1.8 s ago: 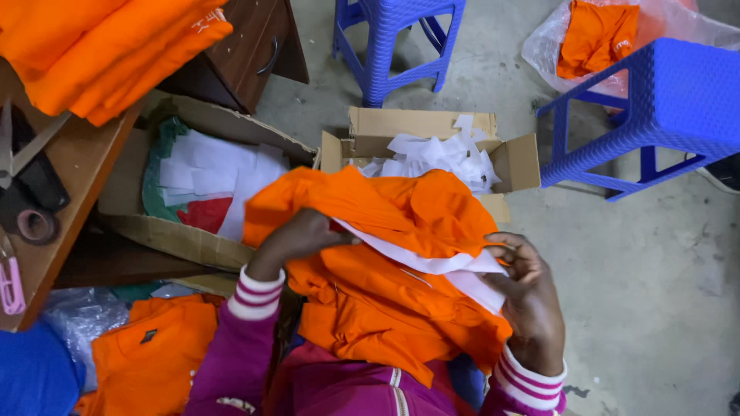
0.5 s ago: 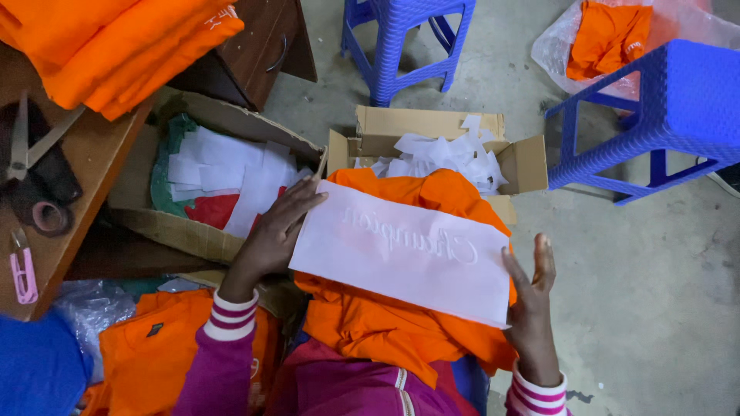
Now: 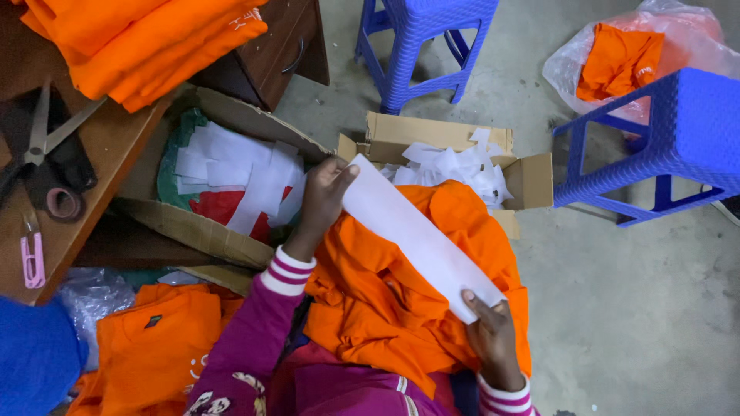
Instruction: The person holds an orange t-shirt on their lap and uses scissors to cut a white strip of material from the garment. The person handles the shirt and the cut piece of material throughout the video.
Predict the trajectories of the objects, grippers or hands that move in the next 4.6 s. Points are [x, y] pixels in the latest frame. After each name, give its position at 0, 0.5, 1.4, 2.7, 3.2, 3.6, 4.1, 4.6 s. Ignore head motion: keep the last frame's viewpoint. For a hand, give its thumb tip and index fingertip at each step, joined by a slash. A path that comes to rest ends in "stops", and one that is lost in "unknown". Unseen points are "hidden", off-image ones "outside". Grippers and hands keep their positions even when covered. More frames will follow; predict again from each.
orange t-shirt: [410, 283] [426, 284] [414, 255] [417, 286] [411, 284] [409, 281] [408, 276] [407, 274]
large black-handled scissors: [35, 154] [35, 154] [35, 154] [66, 187] [328, 350] [334, 349] [366, 307] [380, 278]
plain white backing strip: [419, 239] [450, 246] [439, 222] [435, 227] [430, 217] [433, 217] [439, 222] [436, 226]
left hand: [358, 175]/[351, 189] [484, 158]/[472, 154] [82, 220]/[56, 220] [81, 266]/[102, 267] [307, 410]/[289, 408] [300, 409]/[283, 400] [350, 364]/[338, 369] [367, 343]/[345, 349]
right hand: [467, 312]/[467, 297] [424, 316]/[427, 330] [412, 306]/[414, 305] [408, 311]/[402, 309] [408, 284]/[403, 268] [415, 288]/[413, 273] [405, 298]/[399, 294] [399, 306]/[395, 299]

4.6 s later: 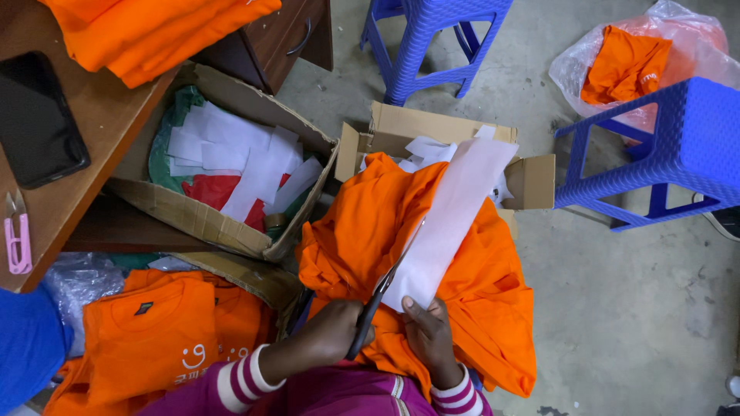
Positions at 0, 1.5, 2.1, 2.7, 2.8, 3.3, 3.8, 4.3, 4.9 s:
orange t-shirt: [416, 272] [418, 271] [427, 273] [431, 276] [430, 274] [415, 270] [431, 233] [423, 241] [412, 282]
large black-handled scissors: [390, 275] [401, 232] [401, 203] [387, 142] [397, 173] [387, 171] [369, 147] [421, 107] [283, 130]
plain white backing strip: [449, 224] [441, 217] [425, 219] [425, 222] [424, 221] [489, 206] [456, 160] hidden hidden
left hand: [373, 340]/[352, 346] [389, 295]/[377, 304] [397, 241]/[402, 259] [398, 192]/[395, 197] [404, 215]/[399, 217] [399, 225]/[395, 218] [381, 209]/[377, 194] [417, 163]/[409, 153] [352, 177]/[318, 194]
right hand: [407, 304]/[402, 296] [402, 303]/[390, 296] [398, 303]/[398, 305] [403, 302]/[389, 293] [400, 302]/[399, 303] [487, 274]/[478, 260] [462, 179]/[460, 183] [500, 229]/[491, 243] [494, 278]/[486, 281]

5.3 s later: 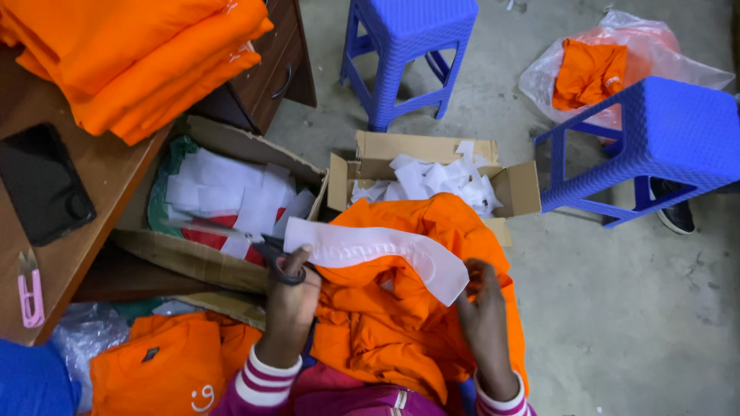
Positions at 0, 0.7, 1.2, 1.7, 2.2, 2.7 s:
large black-handled scissors: [254, 238] [315, 238] [326, 227] [397, 241] [373, 327] [390, 300]
left hand: [315, 253]/[301, 248] [375, 284]/[364, 277] [370, 266]/[352, 255] [398, 306]/[385, 296] [361, 375]/[350, 371] [353, 350]/[351, 347]
right hand: [458, 288]/[472, 270] [597, 258]/[579, 292] [486, 253]/[506, 241] [414, 274]/[407, 274] [451, 276]/[441, 282] [424, 301]/[410, 305]

